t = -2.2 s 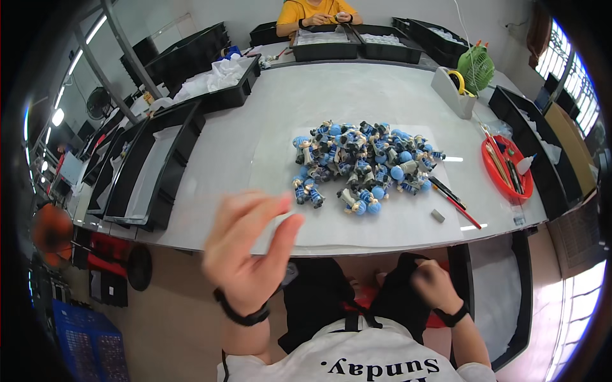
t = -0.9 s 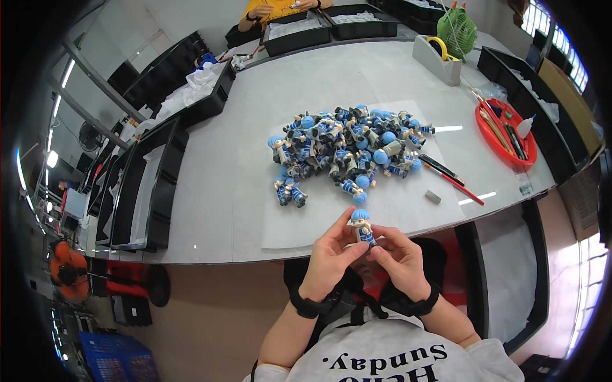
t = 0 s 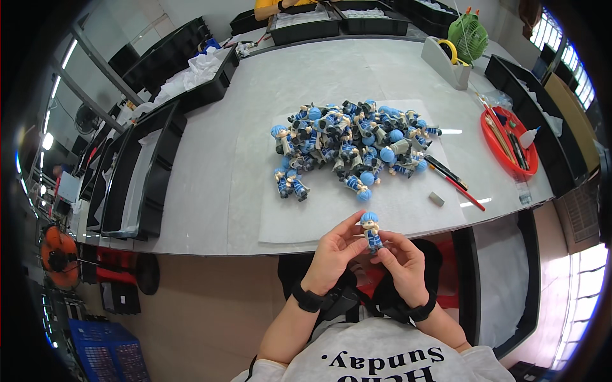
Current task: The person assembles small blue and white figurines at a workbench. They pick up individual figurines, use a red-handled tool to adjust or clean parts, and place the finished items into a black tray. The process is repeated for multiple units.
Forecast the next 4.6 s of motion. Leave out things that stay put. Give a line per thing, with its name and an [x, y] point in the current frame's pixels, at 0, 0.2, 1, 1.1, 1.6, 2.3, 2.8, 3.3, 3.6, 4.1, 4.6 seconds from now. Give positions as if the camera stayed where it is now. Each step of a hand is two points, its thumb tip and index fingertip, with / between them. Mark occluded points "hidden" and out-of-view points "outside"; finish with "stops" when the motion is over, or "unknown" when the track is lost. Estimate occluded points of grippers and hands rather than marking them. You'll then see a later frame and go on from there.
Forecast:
blue-haired figurine: [372, 232] [372, 234] [371, 234] [370, 233] [367, 232] [372, 232] [375, 232] [382, 224] [397, 217] [391, 216] [385, 214]
left hand: [366, 242]/[365, 212] [366, 240]/[366, 212] [373, 246]/[368, 213] [375, 246]/[368, 213] [378, 244]/[365, 212] [379, 247]/[369, 213] [379, 247]/[372, 213] [373, 239]/[364, 209] [383, 233]/[373, 203] stops
right hand: [381, 251]/[379, 234] [382, 252]/[380, 235] [379, 255]/[380, 235] [379, 254]/[379, 235] [382, 252]/[376, 236] [388, 247]/[381, 237] [388, 245]/[381, 235] [399, 245]/[399, 231] [453, 186]/[451, 175] [447, 168]/[442, 158] [448, 177]/[448, 167]

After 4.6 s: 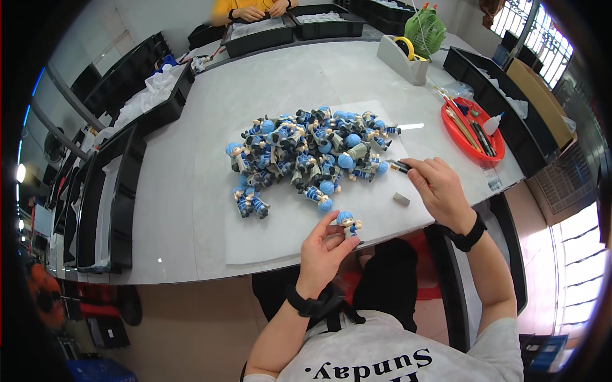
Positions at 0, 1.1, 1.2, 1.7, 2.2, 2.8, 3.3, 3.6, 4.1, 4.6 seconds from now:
black craft knife: [405, 168] [405, 214] [404, 213] [408, 215] [409, 214] [408, 216] [408, 217] [408, 218] [413, 154] [424, 163]
right hand: [413, 176]/[412, 166] [376, 225]/[373, 211] [375, 224]/[374, 211] [375, 226]/[378, 214] [376, 227]/[379, 216] [376, 227]/[382, 220] [375, 228]/[383, 221] [375, 229]/[383, 222] [417, 158]/[406, 145] [400, 183]/[394, 173]

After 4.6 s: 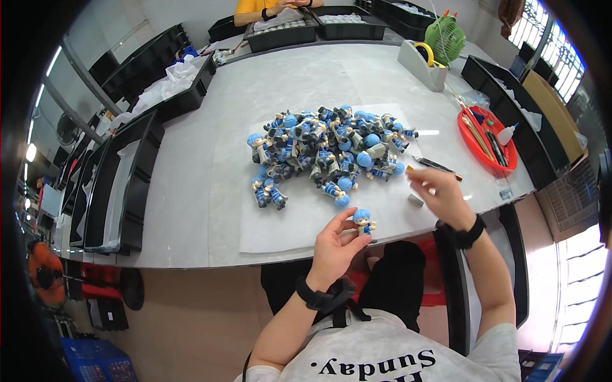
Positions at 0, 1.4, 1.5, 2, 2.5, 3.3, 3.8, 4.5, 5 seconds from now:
blue-haired figurine: [364, 223] [372, 241] [372, 239] [383, 245] [478, 234] hidden hidden hidden hidden
blue-haired figurine: [336, 193] [336, 193] [336, 193] [336, 193] [336, 193] [336, 193] [336, 193] [350, 221] [349, 227]
left hand: [368, 238]/[357, 209] [356, 232]/[364, 218] [355, 231]/[364, 217] [372, 245]/[377, 227] [353, 231]/[357, 222] [359, 237]/[363, 227] [374, 237]/[381, 228] [324, 228]/[332, 216] [341, 231]/[339, 210]
right hand: [414, 184]/[409, 174] [383, 261]/[388, 240] [384, 261]/[388, 238] [391, 259]/[389, 240] [477, 241]/[479, 240] [446, 231]/[447, 234] [458, 173]/[461, 162] [365, 219]/[359, 197] [372, 236]/[370, 218]

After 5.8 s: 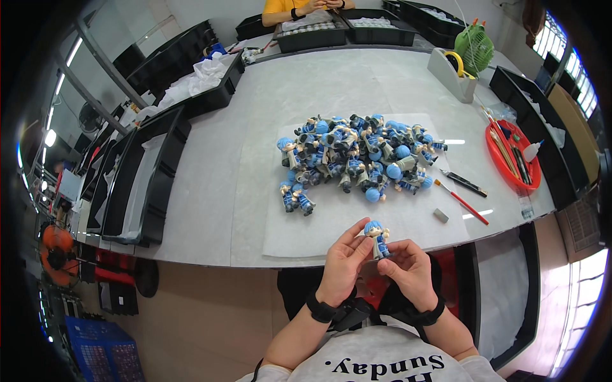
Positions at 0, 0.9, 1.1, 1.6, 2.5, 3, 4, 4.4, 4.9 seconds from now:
black craft knife: [463, 182] [463, 182] [463, 182] [463, 182] [469, 167] [439, 218] [434, 219] [434, 220] [450, 168]
left hand: [369, 239]/[371, 220] [380, 244]/[377, 226] [377, 244]/[374, 226] [373, 244]/[372, 229] [380, 229]/[379, 215] [383, 229]/[387, 218] [384, 231]/[389, 219] unknown
right hand: [382, 264]/[385, 250] [396, 249]/[396, 236] [405, 251]/[405, 239] [422, 238]/[424, 224] [475, 176]/[467, 155] [411, 239]/[411, 225] [407, 240]/[407, 228] [407, 240]/[408, 229] [450, 176]/[447, 160]

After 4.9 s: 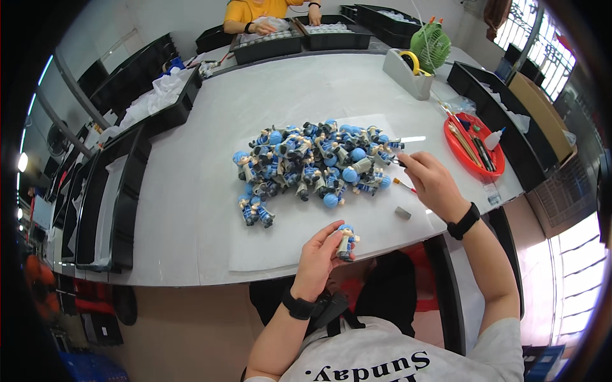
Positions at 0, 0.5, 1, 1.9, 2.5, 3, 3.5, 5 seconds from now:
blue-haired figurine: [346, 242] [348, 244] [350, 248] [358, 248] [476, 231] hidden hidden hidden
blue-haired figurine: [248, 212] [248, 212] [248, 212] [248, 212] [248, 212] [248, 212] [248, 212] [323, 227]
black craft knife: [407, 165] [418, 179] [425, 183] stops
left hand: [339, 234]/[344, 222] [340, 240]/[346, 222] [340, 246]/[344, 224] [344, 248]/[346, 228] [330, 238]/[331, 225] [329, 241]/[330, 228] [340, 240]/[343, 229] [316, 234]/[313, 204]
right hand: [408, 173]/[403, 158] [415, 177]/[411, 163] [370, 253]/[359, 249] [369, 267]/[374, 240] [476, 235]/[477, 234] [430, 229]/[434, 236] [466, 224]/[468, 218] [310, 294]/[304, 253]

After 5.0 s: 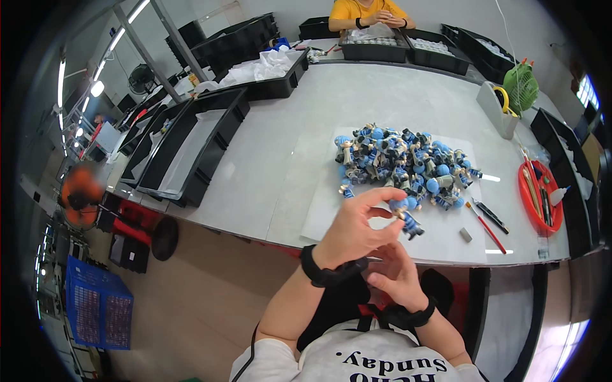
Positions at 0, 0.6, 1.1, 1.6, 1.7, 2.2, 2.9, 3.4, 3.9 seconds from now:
blue-haired figurine: [405, 219] [421, 209] [417, 214] [416, 236] [421, 234] [404, 233] stops
left hand: [399, 222]/[404, 196] [417, 224]/[428, 203] [408, 224]/[411, 194] [412, 241]/[416, 217] [414, 235]/[420, 215] [395, 222]/[401, 210] stops
right hand: [371, 276]/[378, 239] [371, 278]/[377, 251] [372, 280]/[384, 239] [415, 253]/[423, 236] [417, 251]/[424, 235] [398, 254]/[411, 234] [403, 253]/[413, 235] [401, 254]/[413, 236] [403, 255]/[417, 232]

